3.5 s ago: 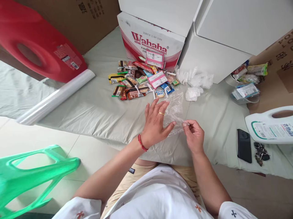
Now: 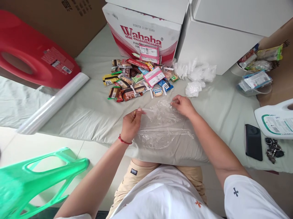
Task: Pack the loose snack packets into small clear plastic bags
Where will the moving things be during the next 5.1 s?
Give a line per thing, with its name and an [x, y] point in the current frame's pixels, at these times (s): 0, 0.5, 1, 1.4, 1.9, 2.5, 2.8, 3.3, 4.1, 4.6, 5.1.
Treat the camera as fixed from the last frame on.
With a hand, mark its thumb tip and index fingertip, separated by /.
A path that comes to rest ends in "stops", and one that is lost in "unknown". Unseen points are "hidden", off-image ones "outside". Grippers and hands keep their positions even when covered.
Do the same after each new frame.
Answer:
clear plastic wrap sheet: [163, 125] [162, 124] [160, 124] [163, 125] [167, 124] [168, 123] [168, 123] [168, 125] [167, 128] [170, 128] [163, 135]
left hand: [141, 109]/[144, 115] [136, 110]/[140, 115] [132, 109]/[137, 114] [137, 110]/[139, 113] [153, 117]/[157, 113] [151, 111]/[147, 102] [151, 112]/[147, 101] unknown
right hand: [171, 103]/[172, 101] [177, 99]/[178, 100] [180, 101]/[182, 102] [187, 106]/[189, 107] [189, 99]/[190, 100] [200, 99]/[202, 99] [202, 130]/[200, 131] [206, 144]/[205, 140] [152, 165]/[154, 165] [144, 158]/[140, 145] [163, 117]/[158, 115]

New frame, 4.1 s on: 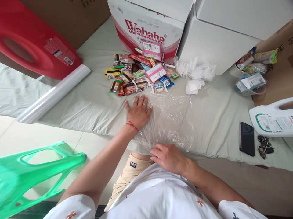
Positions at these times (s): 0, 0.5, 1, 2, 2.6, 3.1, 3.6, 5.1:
clear plastic wrap sheet: [167, 123] [170, 123] [163, 129] [158, 132] [160, 132] [159, 132] [158, 135] [159, 130]
pink and white snack packet: [156, 73] [156, 73] [156, 73] [162, 117] [157, 117] stops
brown cocoa snack packet: [128, 68] [128, 68] [128, 68] [128, 68] [128, 68] [128, 68] hidden [161, 85]
left hand: [151, 106]/[148, 97] [160, 107]/[159, 104] [155, 99]/[154, 92] [149, 99]/[154, 94] [148, 98]/[153, 94] [148, 98]/[149, 96] [148, 99]/[149, 97] [147, 96]/[146, 88]
right hand: [152, 156]/[153, 157] [144, 150]/[141, 138] [164, 111]/[159, 109] [164, 126]/[156, 110] [161, 124]/[155, 112] [153, 98]/[151, 96] unknown

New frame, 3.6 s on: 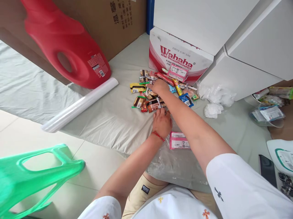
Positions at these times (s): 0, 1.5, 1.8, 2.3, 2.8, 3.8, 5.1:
clear plastic wrap sheet: [176, 158] [179, 154] [180, 154] [182, 154] [182, 153] [181, 155] [182, 157]
pink and white snack packet: [179, 141] [179, 141] [179, 141] [179, 141] [179, 141] [183, 151] [193, 162]
pink and white snack packet: [178, 72] [176, 72] [185, 77] [181, 138] [181, 138] [179, 139] [179, 140]
left hand: [169, 118]/[169, 115] [168, 115]/[168, 107] [168, 116]/[168, 115] [170, 113]/[169, 114] [176, 118]/[175, 119] [169, 145]/[170, 145] [170, 150]/[166, 143]

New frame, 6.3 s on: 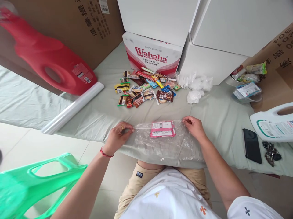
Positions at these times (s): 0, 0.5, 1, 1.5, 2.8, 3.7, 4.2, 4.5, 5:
pink and white snack packet: [163, 134] [163, 134] [163, 134] [163, 134] [160, 133] [169, 131] [169, 131] [168, 132] [164, 133]
left hand: [134, 130]/[133, 128] [141, 126]/[140, 118] [139, 125]/[136, 121] [136, 126]/[135, 129] [158, 135]/[160, 123] [163, 134]/[168, 131] [163, 135]/[168, 131] [163, 134]/[168, 130] [156, 132]/[166, 120]
right hand: [184, 121]/[183, 121] [164, 131]/[160, 119] [165, 116]/[161, 113] [165, 117]/[157, 109] [169, 133]/[165, 132] [175, 148]/[170, 145] [174, 160]/[169, 155] [177, 152]/[171, 153] [169, 120]/[166, 120]

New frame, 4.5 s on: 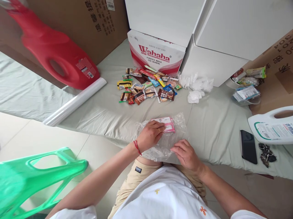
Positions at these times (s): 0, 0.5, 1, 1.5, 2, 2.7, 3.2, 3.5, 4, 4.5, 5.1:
clear plastic wrap sheet: [166, 138] [162, 134] [157, 129] [152, 128] [150, 129] [166, 124] [167, 124] [166, 124] [157, 121] [151, 127] [151, 127]
pink and white snack packet: [168, 128] [164, 130] [161, 130] [158, 130] [158, 129] [166, 127] [167, 127] [167, 127] hidden hidden hidden
pink and white snack packet: [165, 122] [165, 124] [160, 124] [158, 123] [158, 123] [164, 121] [165, 121] [165, 121] [166, 118] [156, 125] [155, 125]
left hand: [162, 132]/[168, 128] [156, 129]/[166, 118] [159, 150]/[164, 140] [134, 129]/[135, 131] [164, 143]/[170, 140] [161, 127]/[161, 118] [161, 127]/[160, 118] [161, 127]/[161, 118] [159, 128]/[160, 120] [143, 127]/[139, 120] [143, 126]/[136, 128]
right hand: [175, 149]/[170, 150] [169, 118]/[166, 118] [167, 119]/[165, 119] [166, 118]/[164, 120] [165, 118]/[164, 119] [176, 114]/[176, 111] [176, 116]/[178, 117] [176, 114]/[178, 115] [160, 122]/[156, 120] [158, 128]/[154, 124] [158, 128]/[153, 125]

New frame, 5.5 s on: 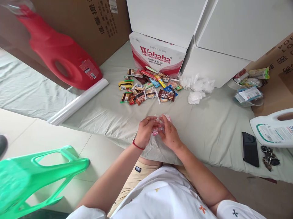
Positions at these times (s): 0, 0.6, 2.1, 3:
clear plastic wrap sheet: [158, 125] [166, 123] [161, 126] [169, 121]
pink and white snack packet: [158, 125] [166, 123] [161, 126] [169, 121]
left hand: [158, 120]/[158, 119] [162, 123]/[163, 114] [160, 123]/[160, 116] [171, 124]/[168, 123]
right hand: [160, 129]/[160, 115] [170, 124]/[172, 110] [166, 128]/[160, 121] [173, 128]/[172, 120]

